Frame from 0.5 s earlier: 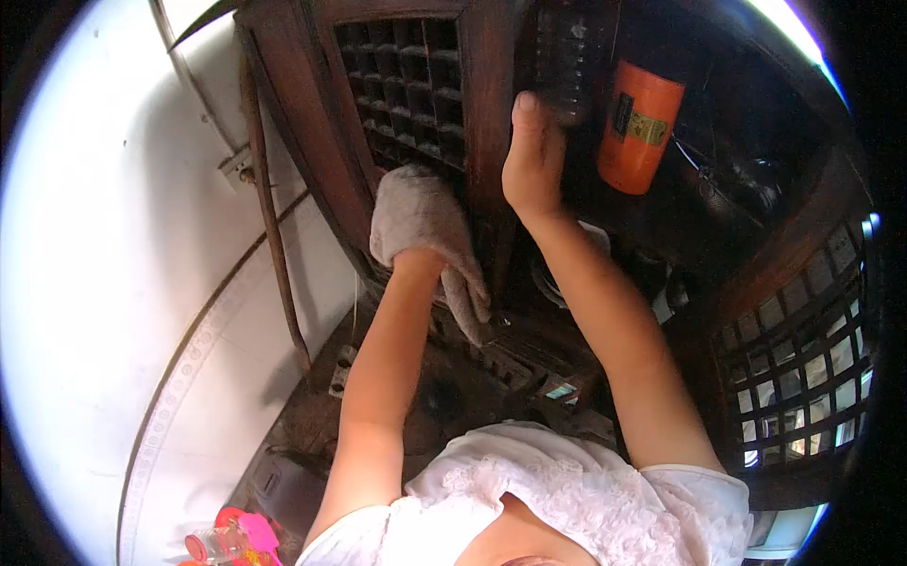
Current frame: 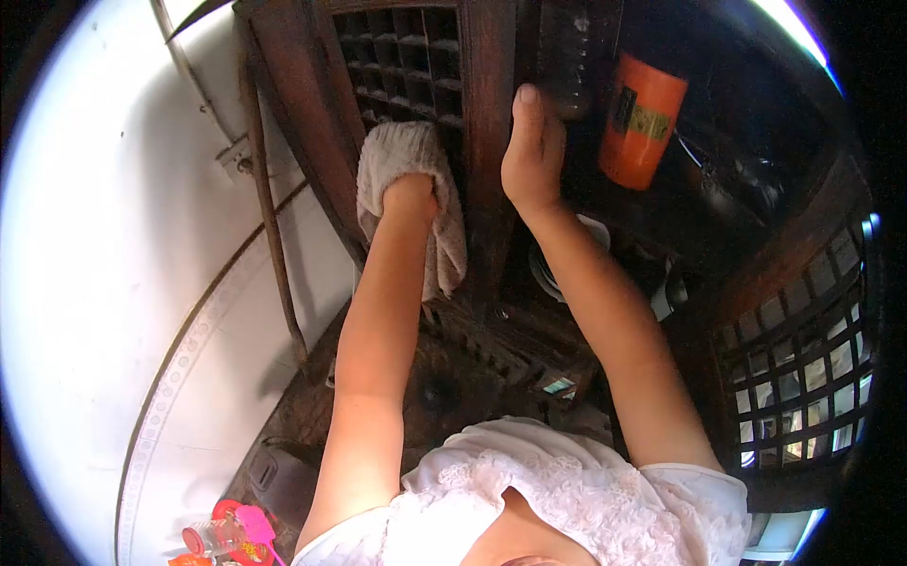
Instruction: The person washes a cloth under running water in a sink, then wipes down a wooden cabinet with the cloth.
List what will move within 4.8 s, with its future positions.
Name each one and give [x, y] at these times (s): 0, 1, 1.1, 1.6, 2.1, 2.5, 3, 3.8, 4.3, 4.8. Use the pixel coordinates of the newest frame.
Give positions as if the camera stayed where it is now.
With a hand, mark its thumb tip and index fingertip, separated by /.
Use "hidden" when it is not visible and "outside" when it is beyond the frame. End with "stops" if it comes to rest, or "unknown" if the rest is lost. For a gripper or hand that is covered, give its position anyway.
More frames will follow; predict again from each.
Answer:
beige cleaning cloth: [418, 177] [388, 200] [388, 189] [384, 179] [370, 179] [371, 180] [371, 169] [373, 192] [337, 127] [425, 216]
left hand: [425, 157]/[413, 148] [383, 154]/[371, 150] [387, 157]/[374, 148] [384, 144]/[372, 150] [364, 143]/[350, 127] [358, 127]/[343, 111] [358, 109]/[345, 103] [272, 118]/[303, 103] [386, 131]/[388, 102] [386, 127]/[397, 114]
right hand: [529, 88]/[515, 119] [530, 90]/[507, 108] stops

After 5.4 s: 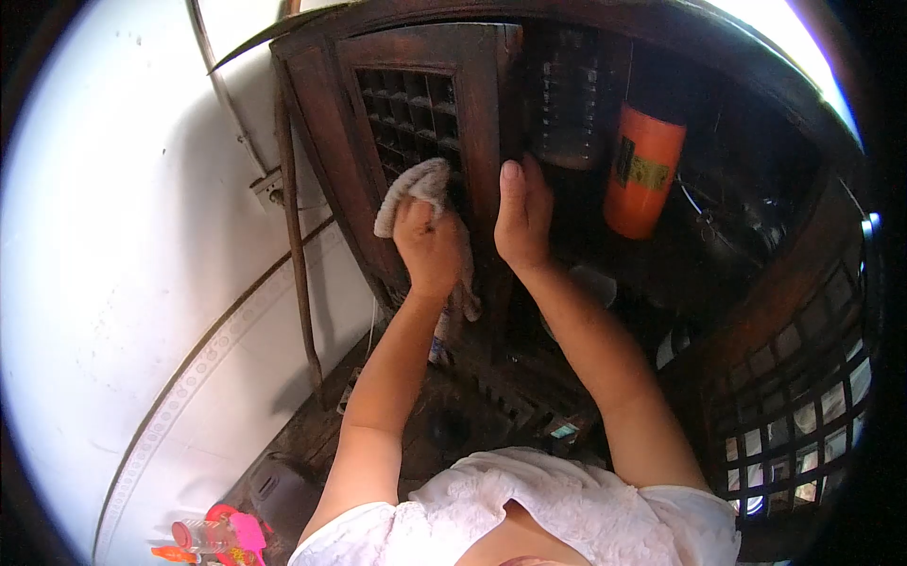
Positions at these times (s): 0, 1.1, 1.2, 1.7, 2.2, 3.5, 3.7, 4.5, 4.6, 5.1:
beige cleaning cloth: [432, 205] [437, 255] [436, 254] [420, 238] [413, 229] [380, 198] [373, 196] [406, 226] [411, 235] [427, 245]
left hand: [442, 204]/[442, 192] [433, 145]/[437, 129] [439, 147]/[438, 134] [419, 136]/[414, 120] [394, 128]/[400, 104] [359, 102]/[355, 81] [366, 110]/[364, 105] [392, 152]/[386, 129] [401, 160]/[394, 155] [422, 162]/[413, 162]

